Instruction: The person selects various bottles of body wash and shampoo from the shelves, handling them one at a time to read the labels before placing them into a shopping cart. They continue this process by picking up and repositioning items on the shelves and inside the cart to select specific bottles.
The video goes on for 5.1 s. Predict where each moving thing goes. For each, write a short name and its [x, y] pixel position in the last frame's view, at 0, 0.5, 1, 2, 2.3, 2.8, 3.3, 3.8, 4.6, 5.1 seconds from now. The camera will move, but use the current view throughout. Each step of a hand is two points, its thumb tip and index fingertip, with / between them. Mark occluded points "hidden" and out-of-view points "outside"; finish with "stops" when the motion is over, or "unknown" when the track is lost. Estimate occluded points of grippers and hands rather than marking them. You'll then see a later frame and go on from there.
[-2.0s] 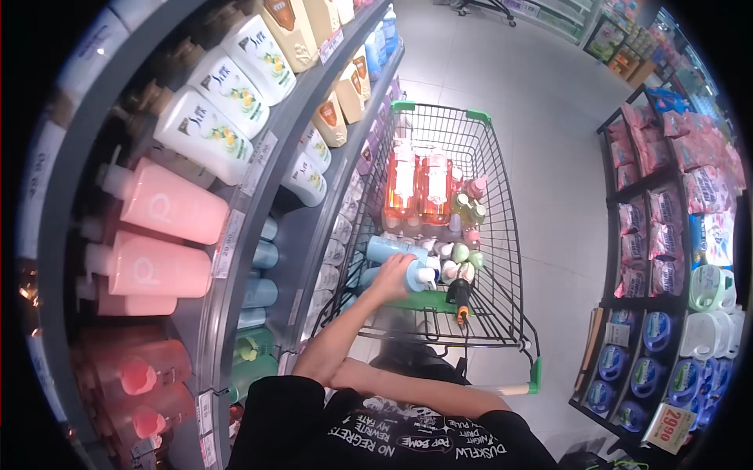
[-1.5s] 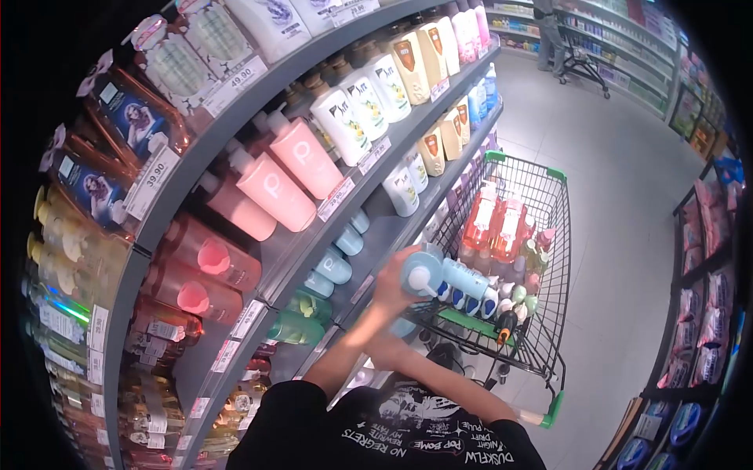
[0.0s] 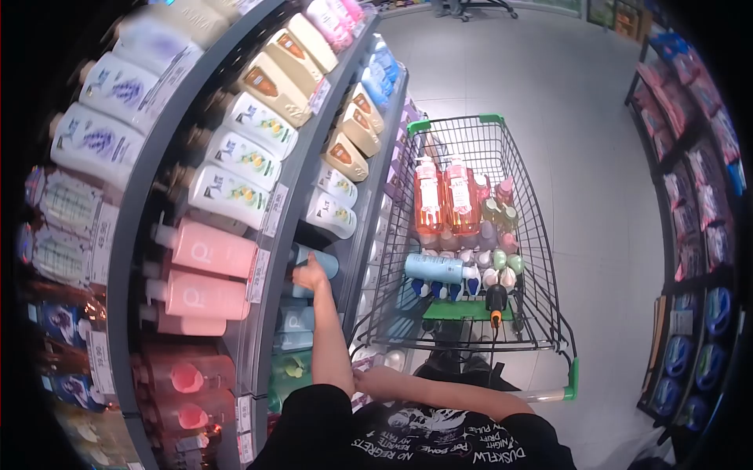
light blue pump bottle: [434, 268] [432, 264] [433, 259] [383, 298] [376, 306] [307, 308] [313, 295] stops
wire shopping cart with green trim: [465, 241] [465, 241] [465, 241] [465, 241] [465, 241] [465, 241] [465, 241] [472, 238] [471, 264] [461, 306]
left hand: [313, 253]/[300, 269] [448, 275]/[456, 254] [445, 266]/[445, 242] [342, 293]/[339, 283] [353, 310]/[331, 291] [330, 312]/[291, 299] [310, 286]/[292, 289] [400, 351]/[385, 334] [405, 391]/[388, 365] [396, 433]/[378, 417]
right hand: [367, 393]/[352, 389] [350, 382]/[342, 381] [367, 387]/[357, 382] [405, 318]/[402, 298] [411, 307]/[391, 311] [392, 317]/[388, 320] [384, 333]/[385, 328] [386, 339]/[389, 332] [392, 370]/[392, 361] [390, 408]/[390, 405]

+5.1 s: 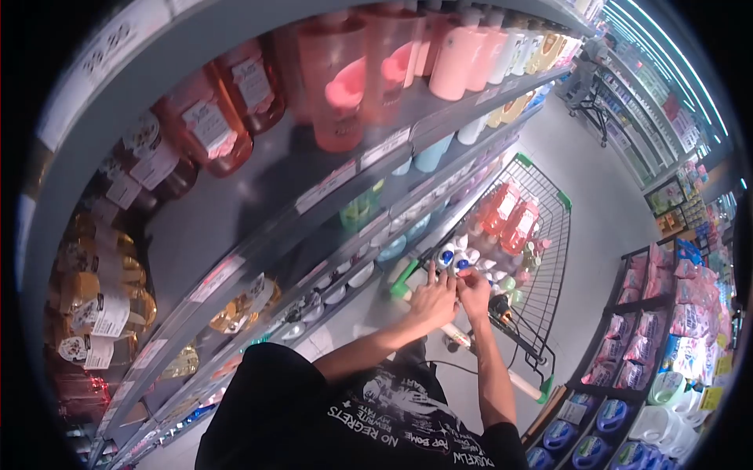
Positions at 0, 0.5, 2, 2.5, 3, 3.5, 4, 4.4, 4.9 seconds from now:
red body wash bottle with white pump: [520, 224] [520, 224] [510, 297] [467, 212] [327, 125] [278, 130] [266, 104] stops
red body wash bottle with white pump: [498, 208] [498, 208] [498, 208] [498, 208] [498, 208] [498, 208] [498, 208] [498, 208] [458, 233]
wire shopping cart with green trim: [500, 255] [472, 280] [473, 289] [454, 301] [454, 285] [454, 281] [472, 288] [474, 281] [484, 269]
left hand: [455, 304]/[449, 277] [411, 345]/[409, 319] [355, 355]/[363, 340] [358, 343]/[361, 330] [359, 337]/[364, 319] [357, 337]/[362, 319] [356, 334]/[361, 321] [360, 332]/[364, 315] [361, 326]/[366, 312]
right hand: [458, 278]/[458, 275] [480, 301]/[485, 296] [525, 324]/[521, 289] [399, 300]/[437, 184] [249, 177]/[289, 119] [236, 126]/[283, 79] [280, 179]/[308, 132] [454, 251]/[477, 258] [454, 230]/[486, 242]

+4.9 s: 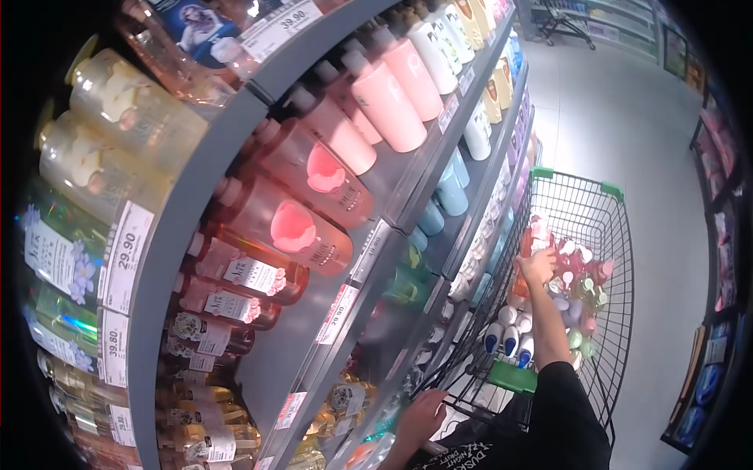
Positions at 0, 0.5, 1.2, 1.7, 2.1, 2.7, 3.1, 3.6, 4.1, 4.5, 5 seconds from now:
red body wash bottle with white pump: [533, 247] [527, 284] [261, 346] [241, 339] [241, 319] stops
wire shopping cart with green trim: [553, 294] [544, 300] [537, 300] [538, 306] [544, 314] [544, 325] [549, 324] [551, 322] [557, 311] [559, 302] [557, 299]
left hand: [443, 406]/[444, 392] [446, 405]/[446, 392] [446, 402]/[446, 387] [439, 406]/[442, 393] [446, 403]/[448, 390] [446, 408]/[444, 391] [452, 417]/[459, 398] [448, 421]/[455, 406] [443, 421]/[453, 406] [445, 416]/[456, 404] [445, 413]/[456, 403]
right hand: [516, 257]/[554, 250] [526, 285]/[538, 251] [261, 375]/[268, 315] [233, 352]/[223, 306] [234, 337]/[234, 297] [420, 367]/[432, 345] [467, 396]/[475, 387] [478, 406]/[479, 387] [586, 313]/[604, 300] [593, 272]/[605, 263] [594, 273]/[601, 268]

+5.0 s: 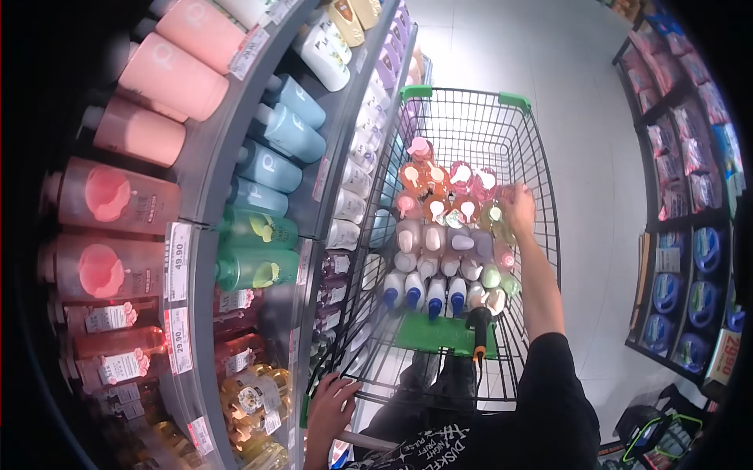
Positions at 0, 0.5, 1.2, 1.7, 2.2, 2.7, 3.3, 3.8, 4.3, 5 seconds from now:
clear pink bottle with pink pump and round tag: [504, 197] [508, 237] outside outside outside [156, 465] [154, 435] [136, 414] [138, 424] [148, 423]
wire shopping cart with green trim: [453, 241] [448, 261] [455, 269] [455, 269] [465, 283] [430, 267] [428, 268] [432, 275] [447, 274] [453, 252]
left hand: [352, 397]/[359, 385] [348, 403]/[350, 385] [303, 464]/[305, 425] [308, 463]/[254, 443] [348, 419]/[336, 402] [350, 418]/[341, 400] [341, 419]/[331, 408] [342, 413]/[337, 404] [338, 417]/[330, 410] [335, 403]/[335, 395]
right hand: [503, 196]/[512, 189] [528, 209]/[556, 169] [263, 444]/[243, 378] outside/[255, 452] outside/[153, 457] outside/[139, 450] [147, 457]/[131, 437] [141, 444]/[120, 408] [167, 440]/[146, 428] [488, 311]/[489, 301]

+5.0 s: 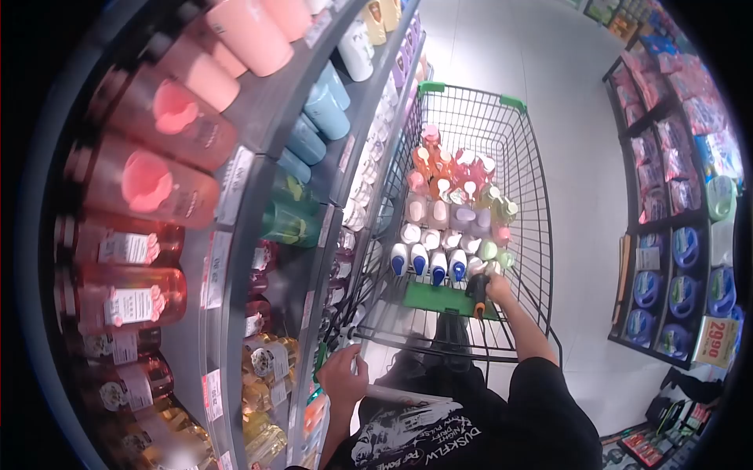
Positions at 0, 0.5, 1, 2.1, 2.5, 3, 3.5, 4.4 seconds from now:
clear pink bottle with pink pump and round tag: [431, 136] [431, 136] [429, 132] [402, 294] [305, 374] [293, 390] [158, 419] [143, 365]
wire shopping cart with green trim: [461, 221] [460, 207] [455, 201] [470, 213] [470, 213] [470, 213] [461, 207] [447, 219]
left hand: [357, 358]/[357, 348] [360, 351]/[363, 343] [357, 350]/[360, 343] [359, 380]/[366, 322] [345, 422]/[313, 372] [343, 394]/[297, 363] [374, 379]/[360, 359] [379, 379]/[372, 361]
right hand: [487, 284]/[487, 276] [481, 221]/[484, 215] [427, 135]/[429, 120] [398, 263]/[392, 136] [337, 410]/[323, 337] outside/[242, 432] [182, 444]/[152, 410] [138, 384]/[121, 334]

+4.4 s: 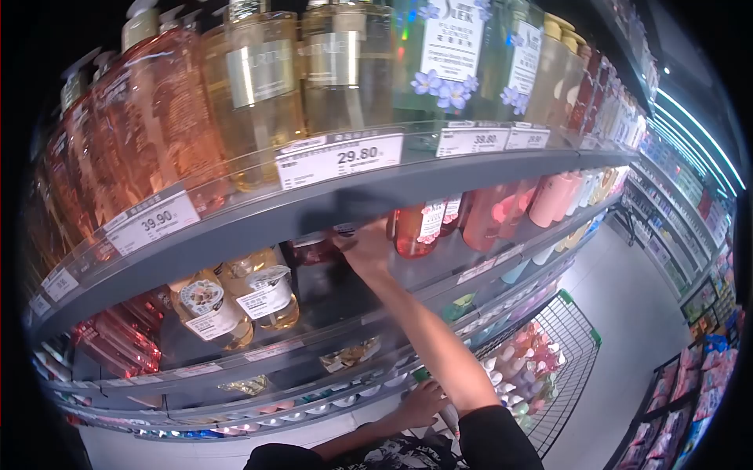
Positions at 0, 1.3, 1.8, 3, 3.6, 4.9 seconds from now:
clear pink bottle with white pump: [552, 365] [552, 365] [552, 365] [576, 354] [487, 368] [439, 311]
left hand: [435, 415]/[450, 399] [449, 420]/[452, 419] [431, 436]/[433, 426] [476, 421]/[486, 409] [462, 393]/[466, 359] [455, 405]/[461, 398]
right hand: [324, 230]/[362, 202] [509, 399]/[515, 394] [548, 371]/[561, 370] [590, 350]/[610, 333] [527, 360]/[543, 347] [424, 314]/[450, 288]

